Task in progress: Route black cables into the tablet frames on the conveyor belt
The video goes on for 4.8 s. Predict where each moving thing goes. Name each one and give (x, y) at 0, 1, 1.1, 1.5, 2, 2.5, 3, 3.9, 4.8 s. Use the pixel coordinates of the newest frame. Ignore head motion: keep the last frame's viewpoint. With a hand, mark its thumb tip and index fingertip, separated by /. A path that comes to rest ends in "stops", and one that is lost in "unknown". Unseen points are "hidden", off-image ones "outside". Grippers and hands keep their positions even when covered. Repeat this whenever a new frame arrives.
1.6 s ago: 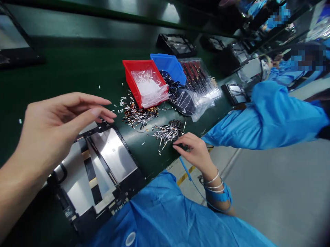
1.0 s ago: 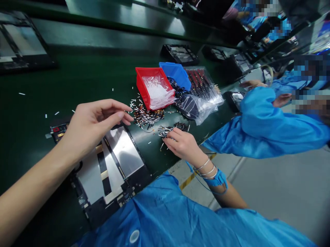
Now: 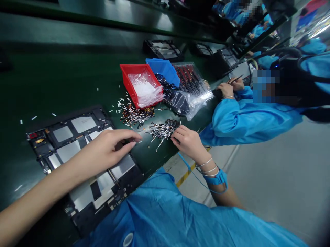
thin black cable: hidden hidden hidden hidden (148, 126) (120, 121) (103, 103) (115, 107) (59, 173)
left hand: (139, 143)/(143, 142) (132, 134)/(140, 126) (134, 138)/(142, 131) (151, 154)/(161, 142) (140, 123)/(145, 135) (124, 125)/(130, 136) (101, 110)/(112, 103) (105, 121)/(106, 91) (9, 199)/(9, 141)
right hand: (173, 135)/(173, 140) (171, 125)/(170, 130) (173, 129)/(172, 133) (176, 124)/(178, 127) (154, 121)/(149, 130) (124, 121)/(116, 123) (136, 87)/(130, 85) (122, 100)/(121, 106) (69, 163)/(64, 174)

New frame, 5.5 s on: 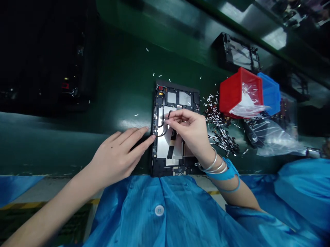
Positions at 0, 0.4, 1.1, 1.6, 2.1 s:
thin black cable: (162, 132) (163, 131) (164, 126) (164, 123) (164, 118)
left hand: (140, 148)/(153, 137) (138, 147)/(155, 137) (136, 142)/(154, 131) (152, 144)/(162, 129) (151, 143)/(163, 132)
right hand: (165, 121)/(166, 118) (165, 119)/(166, 116) (169, 114)/(169, 115) (166, 113)/(167, 114) (165, 113)/(165, 114)

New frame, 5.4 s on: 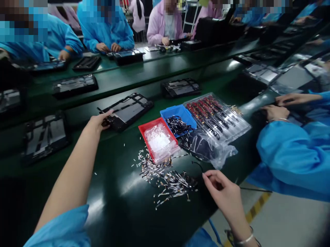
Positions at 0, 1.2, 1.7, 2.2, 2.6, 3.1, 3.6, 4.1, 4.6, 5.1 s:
black tablet frame with silver panels: (126, 110) (88, 213) (109, 236) stops
thin black cable: (199, 165) (158, 183) (108, 229) (110, 229) (114, 208) (113, 214) (114, 217) outside outside outside
left hand: (109, 109)/(108, 111) outside/(54, 226) outside (111, 231)/(118, 231) (111, 215)/(115, 194) (108, 218)/(114, 192) (111, 222)/(117, 193) outside outside outside
right hand: (203, 174)/(204, 179) (157, 199)/(163, 198) (106, 246)/(114, 241) (114, 227)/(103, 234) (122, 199)/(116, 201) (150, 166)/(144, 162) (116, 217)/(117, 221) outside (75, 237)/(78, 238) (81, 234)/(82, 236)

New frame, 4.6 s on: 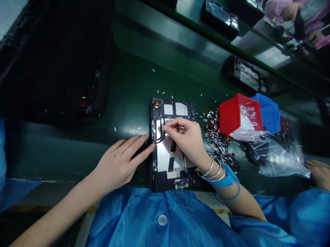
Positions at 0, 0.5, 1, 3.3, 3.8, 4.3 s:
black tablet frame with silver panels: (175, 144) (175, 144) (175, 144) hidden outside outside
thin black cable: hidden hidden hidden hidden (238, 144) (253, 147)
right hand: (163, 127)/(164, 130) (163, 129)/(165, 131) (164, 128)/(166, 130) (255, 155)/(248, 155) (247, 149)/(241, 149) (252, 157)/(249, 158)

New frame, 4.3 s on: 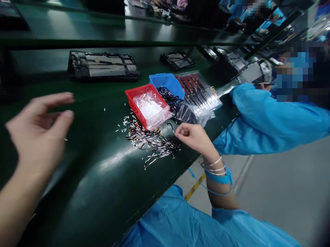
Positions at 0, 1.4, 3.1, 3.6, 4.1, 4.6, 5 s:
black tablet frame with silver panels: (103, 66) (103, 66) hidden (58, 88) (95, 177) stops
thin black cable: (171, 126) (127, 123) (149, 113) (142, 120) (66, 203) (45, 197) (50, 195)
left hand: (89, 114)/(86, 100) (123, 141)/(129, 140) unknown
right hand: (174, 135)/(174, 137) (133, 130)/(124, 133) (157, 112)/(151, 109) (150, 114)/(147, 116) (57, 199)/(63, 181) (41, 185)/(37, 180) (43, 181)/(44, 181)

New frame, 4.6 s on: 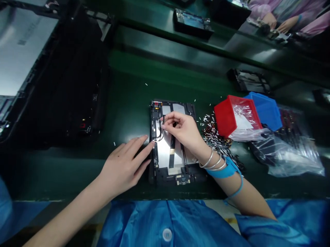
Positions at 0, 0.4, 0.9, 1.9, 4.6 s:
thin black cable: (160, 134) (161, 135) (161, 132) (161, 126) hidden
left hand: (146, 157)/(152, 143) (149, 156)/(153, 144) (156, 157)/(160, 140) (161, 152)/(164, 139) (205, 78)/(202, 68)
right hand: (161, 126)/(161, 121) (162, 124)/(161, 124) (160, 122)/(161, 124) (161, 121)/(161, 123) (300, 145)/(292, 148)

